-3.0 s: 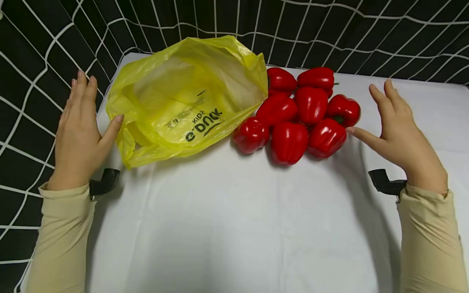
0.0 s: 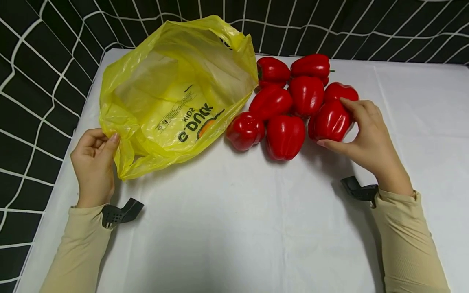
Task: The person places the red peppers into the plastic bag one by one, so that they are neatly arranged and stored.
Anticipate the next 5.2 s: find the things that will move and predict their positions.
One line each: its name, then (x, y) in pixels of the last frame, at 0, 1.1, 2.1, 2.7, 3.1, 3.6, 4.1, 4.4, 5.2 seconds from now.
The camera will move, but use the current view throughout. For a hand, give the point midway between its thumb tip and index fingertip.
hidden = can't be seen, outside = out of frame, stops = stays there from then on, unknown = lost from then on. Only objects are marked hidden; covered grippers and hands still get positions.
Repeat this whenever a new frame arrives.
red bell pepper: (331, 122) (270, 113) (159, 93) (161, 107) (165, 115) (162, 111) (138, 114) stops
right hand: (333, 124) (278, 114) (176, 96) (178, 107) (181, 116) (188, 117) (174, 127) (178, 123) (233, 119)

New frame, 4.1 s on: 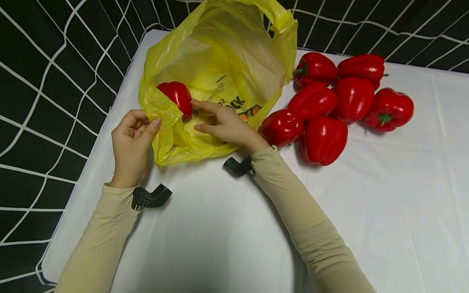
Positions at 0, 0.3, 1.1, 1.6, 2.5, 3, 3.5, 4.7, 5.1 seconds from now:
red bell pepper: (324, 141) (324, 141) (324, 141) (324, 141) (326, 144) (324, 147) (322, 149) (330, 144) (336, 133)
right hand: (207, 117) (211, 114) (274, 116) (346, 129) (332, 140) (328, 142) (326, 143) (333, 137) (338, 127)

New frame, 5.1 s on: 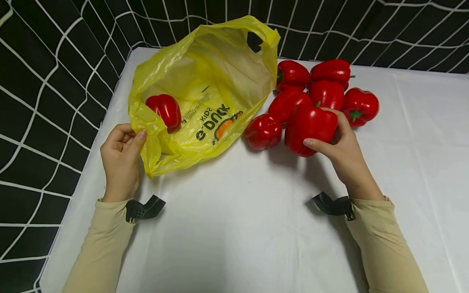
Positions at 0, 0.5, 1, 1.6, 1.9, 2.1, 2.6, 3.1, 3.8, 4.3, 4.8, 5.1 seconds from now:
red bell pepper: (310, 129) (264, 111) (209, 99) (193, 89) (190, 93) (192, 98) (192, 91) (183, 84) stops
right hand: (313, 125) (272, 107) (225, 97) (211, 88) (208, 91) (208, 95) (214, 101) (206, 102) (213, 103) (228, 107) (263, 114) (275, 117)

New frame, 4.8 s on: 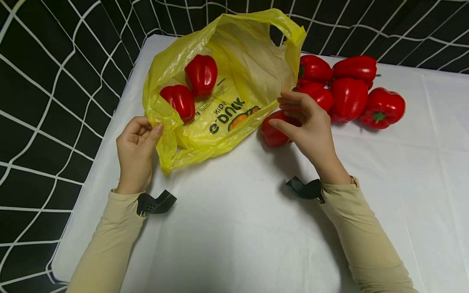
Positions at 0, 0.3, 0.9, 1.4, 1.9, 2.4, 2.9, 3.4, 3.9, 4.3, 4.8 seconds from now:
red bell pepper: (276, 129) (276, 129) (276, 129) (284, 128) (283, 128) (282, 128) (284, 127) (285, 126) (288, 124) stops
right hand: (282, 111) (294, 115) (292, 123) (288, 129) (287, 130) (286, 130) (287, 129) (288, 128) stops

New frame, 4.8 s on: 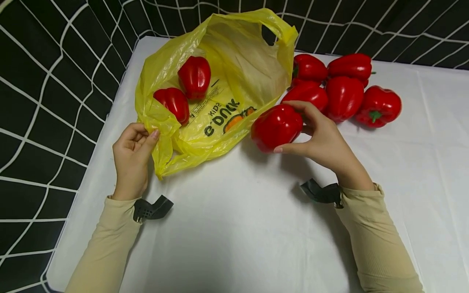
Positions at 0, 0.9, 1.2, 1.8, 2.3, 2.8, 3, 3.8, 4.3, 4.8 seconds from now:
red bell pepper: (277, 128) (274, 125) (275, 125) (271, 119) (242, 107) (225, 100) (216, 103) (209, 125) (206, 118) (201, 110)
right hand: (285, 126) (285, 123) (286, 122) (282, 118) (257, 108) (240, 101) (233, 103) (223, 122) (227, 122) (221, 113)

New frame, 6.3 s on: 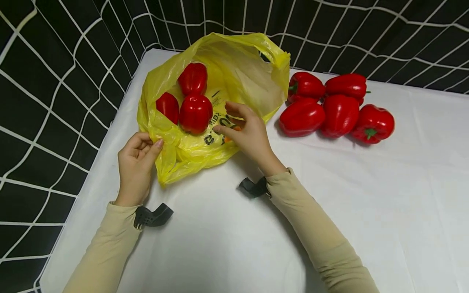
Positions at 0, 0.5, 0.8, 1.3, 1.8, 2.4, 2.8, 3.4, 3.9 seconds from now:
right hand: (233, 118) (268, 121) (291, 119) (338, 107) (384, 101) (414, 106) (402, 114) (388, 121) (379, 123)

